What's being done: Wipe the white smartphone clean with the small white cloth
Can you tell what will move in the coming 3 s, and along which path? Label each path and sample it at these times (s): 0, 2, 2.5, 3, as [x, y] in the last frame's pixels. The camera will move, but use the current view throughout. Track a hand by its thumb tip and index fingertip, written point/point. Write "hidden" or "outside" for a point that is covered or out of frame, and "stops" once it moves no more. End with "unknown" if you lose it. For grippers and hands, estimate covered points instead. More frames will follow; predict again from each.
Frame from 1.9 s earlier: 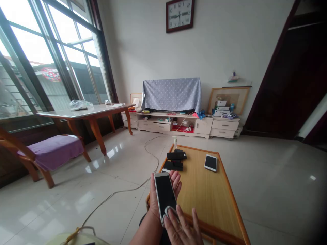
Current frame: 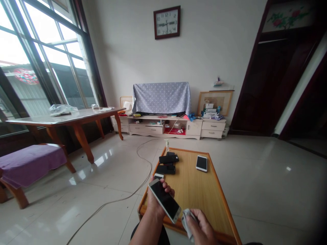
white smartphone: [165, 199] [202, 160] stops
small white cloth: [188, 221] [203, 170] [203, 170] [202, 175]
right hand: [187, 214]/[185, 215] [203, 163]/[202, 165] [202, 163]/[202, 166] [204, 168]/[202, 172]

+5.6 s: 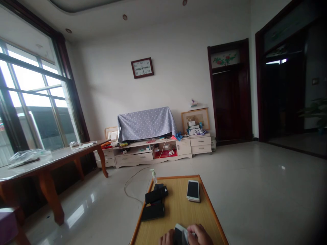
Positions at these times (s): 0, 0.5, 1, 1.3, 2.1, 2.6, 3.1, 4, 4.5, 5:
white smartphone: hidden hidden [178, 236] [177, 240] [174, 244] stops
small white cloth: hidden hidden [180, 235] [184, 235] [180, 232] [179, 235] [178, 234] [174, 229] [175, 222] [177, 227]

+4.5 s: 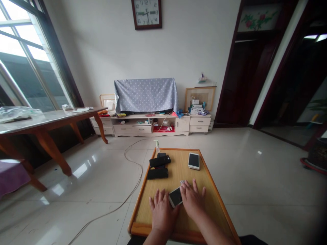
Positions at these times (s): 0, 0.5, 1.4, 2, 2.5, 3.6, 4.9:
small white cloth: [183, 182] [183, 186] [178, 199] [182, 191] [182, 184] [177, 187] [187, 186]
right hand: [181, 188]/[180, 183] [184, 193]/[182, 187] [177, 207]/[174, 200] [180, 199]/[177, 193] [180, 193]/[178, 188] [176, 194]/[174, 188] [186, 196]/[186, 189]

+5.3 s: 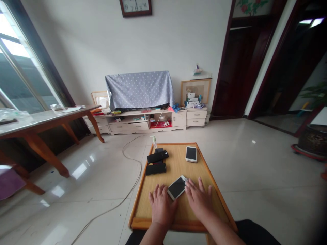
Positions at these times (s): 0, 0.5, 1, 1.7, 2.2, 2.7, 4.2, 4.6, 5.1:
small white cloth: [185, 180] [177, 187] [182, 178] [178, 186] [185, 181] [187, 181] [182, 180] [184, 182] [180, 188]
left hand: [174, 199]/[168, 188] [173, 198]/[168, 188] [174, 199]/[168, 188] [172, 198]/[167, 187] [173, 197]/[171, 190] [176, 199]/[174, 190] [170, 196]/[174, 193] stops
right hand: [185, 190]/[183, 184] [177, 194]/[174, 191] [180, 184]/[179, 179] [178, 195]/[175, 187] [188, 188]/[184, 182] [191, 186]/[186, 184] [184, 179]/[181, 181] [186, 176]/[184, 179] [181, 182]/[180, 186]

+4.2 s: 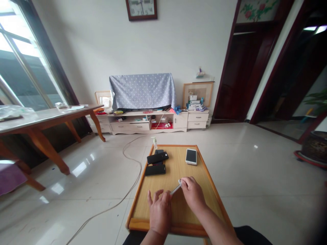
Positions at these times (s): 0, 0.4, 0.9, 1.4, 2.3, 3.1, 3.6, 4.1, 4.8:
small white cloth: [181, 182] [183, 184] [178, 189] [189, 186] [193, 189] [189, 180] [174, 192] [170, 193] [172, 191]
right hand: [183, 181]/[179, 182] [185, 178]/[183, 181] [180, 184]/[178, 187] [189, 178]/[187, 183] [192, 182]/[190, 180] [189, 179]/[187, 177] [174, 190]/[173, 193] stops

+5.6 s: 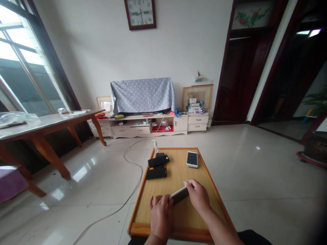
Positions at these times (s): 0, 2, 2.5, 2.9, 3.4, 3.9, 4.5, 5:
white smartphone: [179, 196] hidden hidden hidden [180, 203] [178, 203] [182, 199] [182, 197]
small white cloth: [186, 184] hidden hidden hidden [190, 202] [186, 199] [175, 201] [172, 195]

